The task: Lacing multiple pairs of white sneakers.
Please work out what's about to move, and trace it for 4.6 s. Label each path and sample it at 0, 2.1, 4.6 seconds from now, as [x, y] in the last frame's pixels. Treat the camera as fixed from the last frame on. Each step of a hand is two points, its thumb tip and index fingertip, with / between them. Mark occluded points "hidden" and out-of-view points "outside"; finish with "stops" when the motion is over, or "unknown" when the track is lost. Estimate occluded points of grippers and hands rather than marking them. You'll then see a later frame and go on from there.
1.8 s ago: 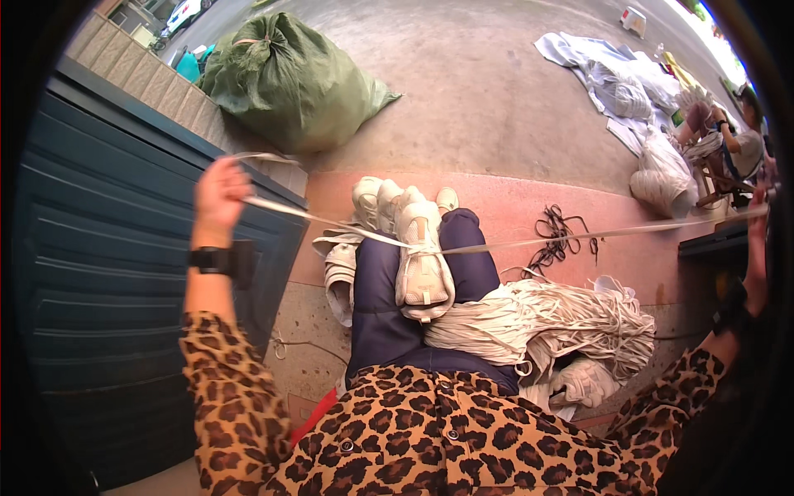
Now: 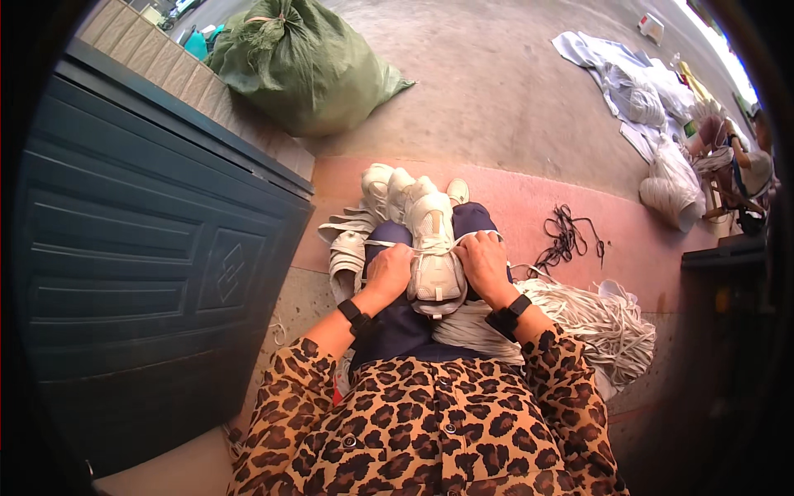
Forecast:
white shoelace: [434, 249] [452, 256] [436, 246]
left hand: [410, 252]/[405, 257] [432, 218]/[432, 210] [419, 217]/[426, 224]
right hand: [460, 248]/[464, 247] [770, 220]/[760, 217] unknown

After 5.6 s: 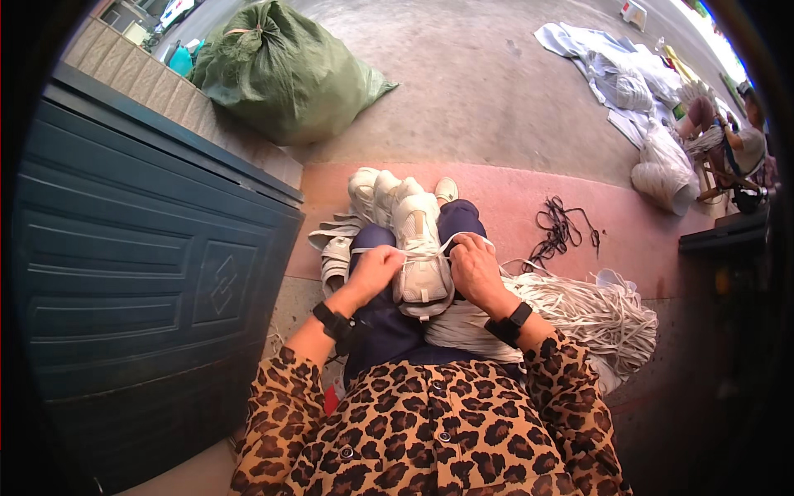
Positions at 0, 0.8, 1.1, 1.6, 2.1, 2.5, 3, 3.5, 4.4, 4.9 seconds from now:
white shoelace: [422, 253] [419, 253] [420, 252] [421, 252] [421, 255] [438, 248] [429, 246] [437, 259] [410, 254] [442, 261]
left hand: [402, 257]/[401, 261] [391, 258]/[390, 257] [393, 257]/[390, 257] [398, 257]/[395, 258] [405, 271]/[398, 273] [435, 228]/[434, 212] [430, 211]/[426, 197] [419, 235]/[423, 225] [363, 246]/[363, 246] [422, 246]/[420, 261]
right hand: [455, 260]/[455, 254] [447, 255]/[453, 256] [448, 256]/[452, 256] [450, 256]/[452, 255] [445, 268]/[451, 262] [445, 266]/[443, 262] [443, 263]/[441, 256] [711, 166]/[705, 173] [509, 212]/[504, 221] [744, 125]/[734, 138]

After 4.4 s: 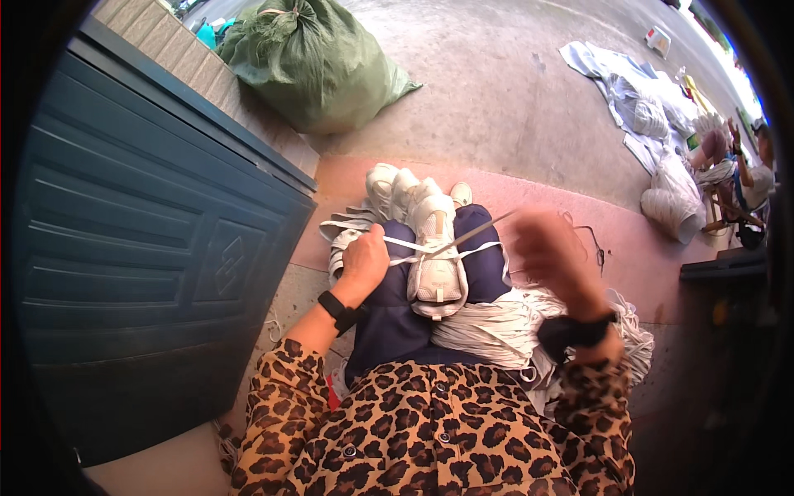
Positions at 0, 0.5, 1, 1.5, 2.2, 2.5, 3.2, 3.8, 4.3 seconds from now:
white shoelace: [434, 252] [477, 259] [438, 258] [444, 256] [431, 254] [443, 262] [443, 261] [445, 262] [449, 259]
left hand: [384, 239]/[383, 239] [447, 245]/[442, 260] [211, 158]/[217, 167] [432, 260]/[435, 257] [429, 268]/[421, 266] [420, 265]/[412, 267] [428, 262]/[425, 261] [435, 265]/[432, 263] [441, 260]/[443, 254]
right hand: [541, 220]/[535, 229] [758, 167]/[749, 177] [482, 262]/[478, 252] [455, 265]/[460, 268] [441, 261]/[440, 250] [474, 271]/[476, 255] [465, 258]/[460, 257] stops

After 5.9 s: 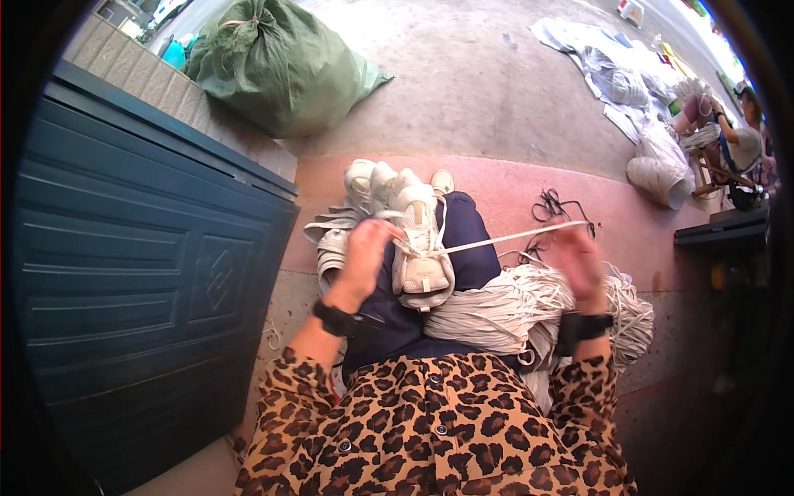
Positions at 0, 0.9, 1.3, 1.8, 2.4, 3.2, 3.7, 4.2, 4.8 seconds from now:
left hand: [380, 226]/[388, 231] [393, 258]/[392, 255] [391, 260]/[390, 258] [402, 257]/[401, 257] [411, 242]/[413, 236] [443, 228]/[435, 212] [397, 253]/[400, 216] [401, 243]/[399, 235] [413, 198]/[426, 206]
right hand: [583, 238]/[574, 230] [461, 261]/[462, 256] [451, 260]/[449, 253] [447, 252]/[454, 252] [452, 260]/[451, 253] [626, 174]/[618, 155] [420, 267]/[423, 264] [410, 271]/[412, 275] [650, 96]/[627, 95]

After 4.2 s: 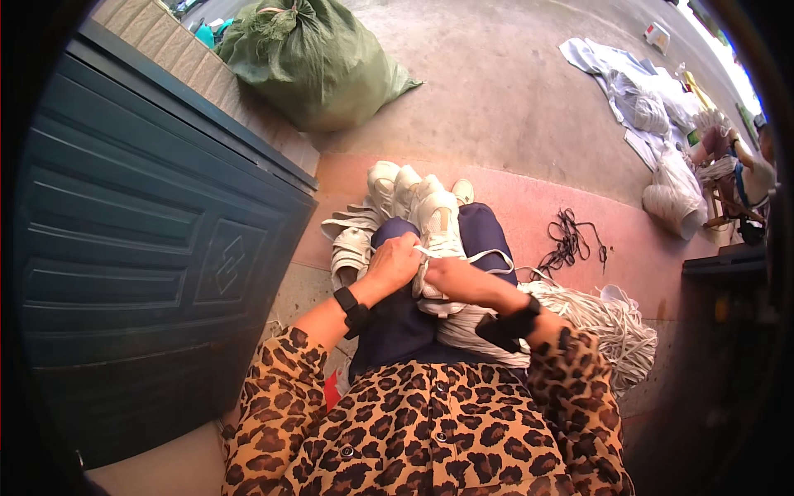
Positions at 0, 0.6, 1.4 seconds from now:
left hand: [416, 249]/[415, 241] [437, 205]/[448, 214] [410, 262]/[412, 264]
right hand: [426, 277]/[427, 282] [671, 124]/[651, 122] [466, 271]/[467, 270]

